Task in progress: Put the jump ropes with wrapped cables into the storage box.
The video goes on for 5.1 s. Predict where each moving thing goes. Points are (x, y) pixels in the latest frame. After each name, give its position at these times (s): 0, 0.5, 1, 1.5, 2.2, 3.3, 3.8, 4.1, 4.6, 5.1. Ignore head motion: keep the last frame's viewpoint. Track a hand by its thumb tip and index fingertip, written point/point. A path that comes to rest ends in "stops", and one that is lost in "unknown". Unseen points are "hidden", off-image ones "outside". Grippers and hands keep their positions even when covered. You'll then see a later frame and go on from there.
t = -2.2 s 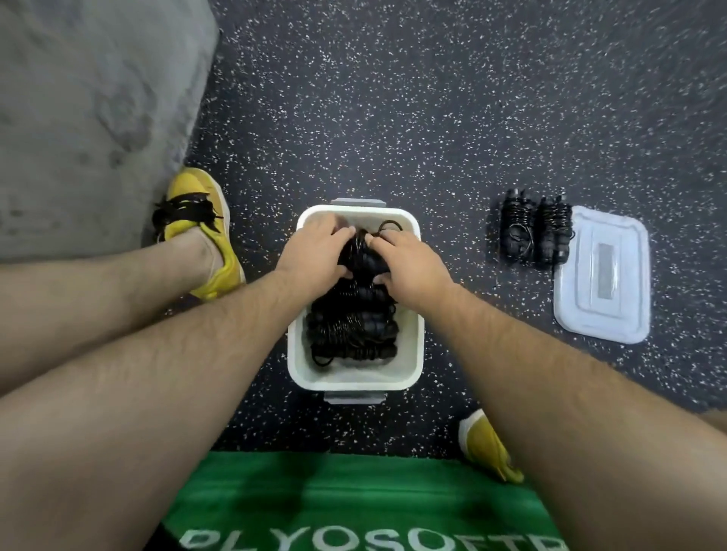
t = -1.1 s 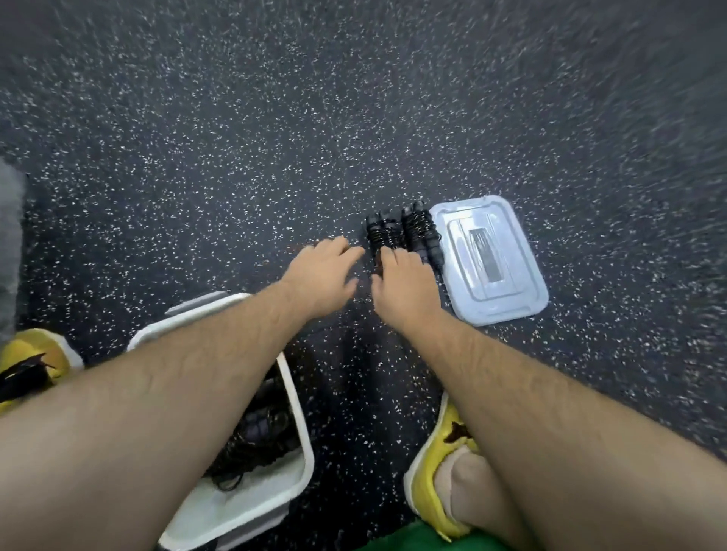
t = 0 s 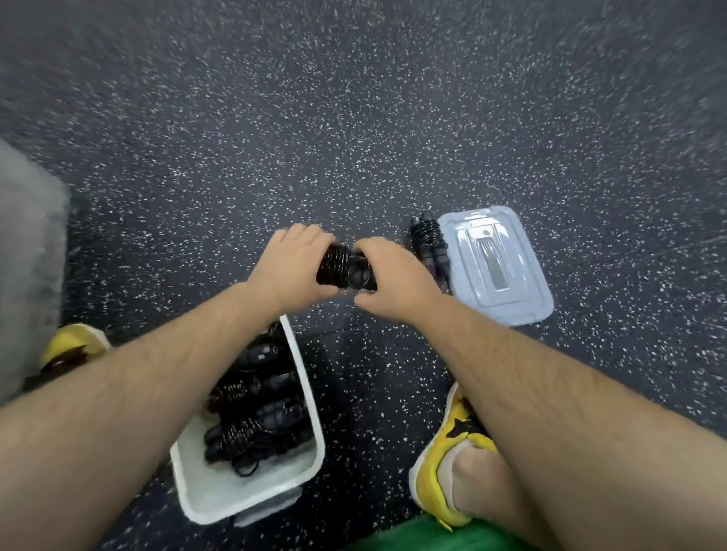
black jump rope with wrapped cable: (345, 267) (249, 381) (249, 381) (252, 375) stops
black jump rope with wrapped cable: (431, 250) (431, 250) (431, 250) (431, 250) (431, 250) (427, 247) (380, 255) (292, 328) (255, 453) (248, 446)
left hand: (340, 289)/(333, 247) (245, 423)/(223, 362) (246, 424)/(224, 362) (225, 383)/(213, 345) (231, 379)/(218, 348) (409, 246)/(441, 220) (370, 277)/(367, 236) (297, 370)/(271, 313) (251, 508)/(227, 441) (250, 482)/(216, 408)
right hand: (360, 293)/(358, 259) (259, 419)/(243, 362) (256, 422)/(243, 364) (234, 394)/(236, 338) (243, 381)/(244, 343) (421, 266)/(445, 249) (396, 282)/(397, 251) (297, 371)/(288, 292) (256, 502)/(241, 433) (235, 475)/(235, 407)

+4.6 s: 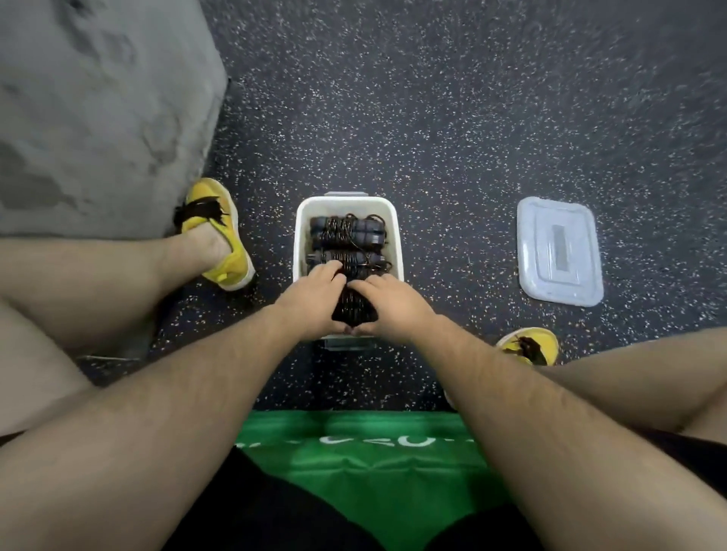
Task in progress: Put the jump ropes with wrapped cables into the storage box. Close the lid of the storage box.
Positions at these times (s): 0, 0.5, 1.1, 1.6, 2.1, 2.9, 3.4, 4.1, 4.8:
pale blue plastic box lid: (560, 250) (560, 250) (560, 250) (560, 250) (560, 250) (554, 248) (542, 186) (352, 255) (349, 263)
left hand: (351, 331)/(341, 284) (350, 317)/(338, 260) (351, 319)/(338, 255) (352, 268)/(351, 243) (492, 195)/(490, 181) (537, 240)/(531, 230) (525, 171)/(508, 140) (341, 253)/(301, 221) (334, 265)/(306, 240)
right hand: (353, 330)/(351, 283) (343, 307)/(351, 265) (337, 300)/(356, 256) (365, 257)/(372, 253) (512, 196)/(512, 191) (578, 261)/(600, 258) (583, 203)/(592, 202) (359, 269)/(417, 227) (354, 279)/(409, 242)

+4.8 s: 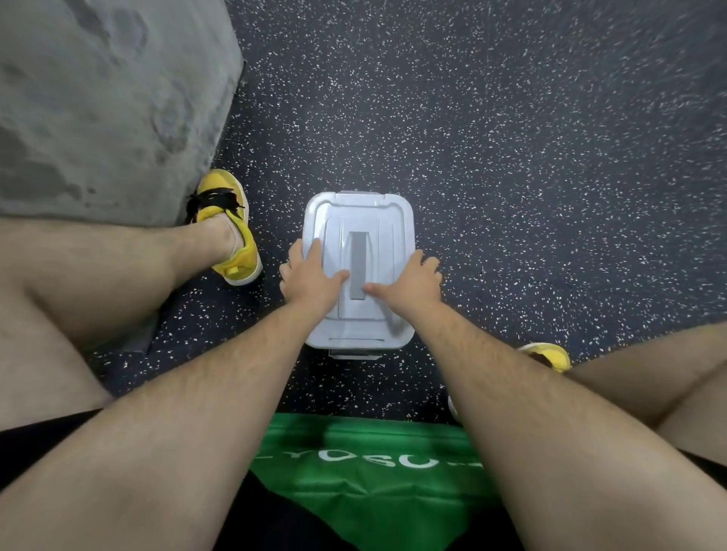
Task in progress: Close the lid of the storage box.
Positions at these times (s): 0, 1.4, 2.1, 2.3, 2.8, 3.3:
left hand: (344, 269)/(316, 241) (388, 321)/(372, 242) (387, 321)/(372, 244) (389, 321)/(372, 244) (372, 372)/(368, 295) (358, 352)/(369, 296)
right hand: (364, 286)/(423, 249) (383, 245)/(365, 174) (380, 241)/(371, 191) (391, 263)/(390, 256) (370, 364)/(377, 307) (376, 336)/(379, 311)

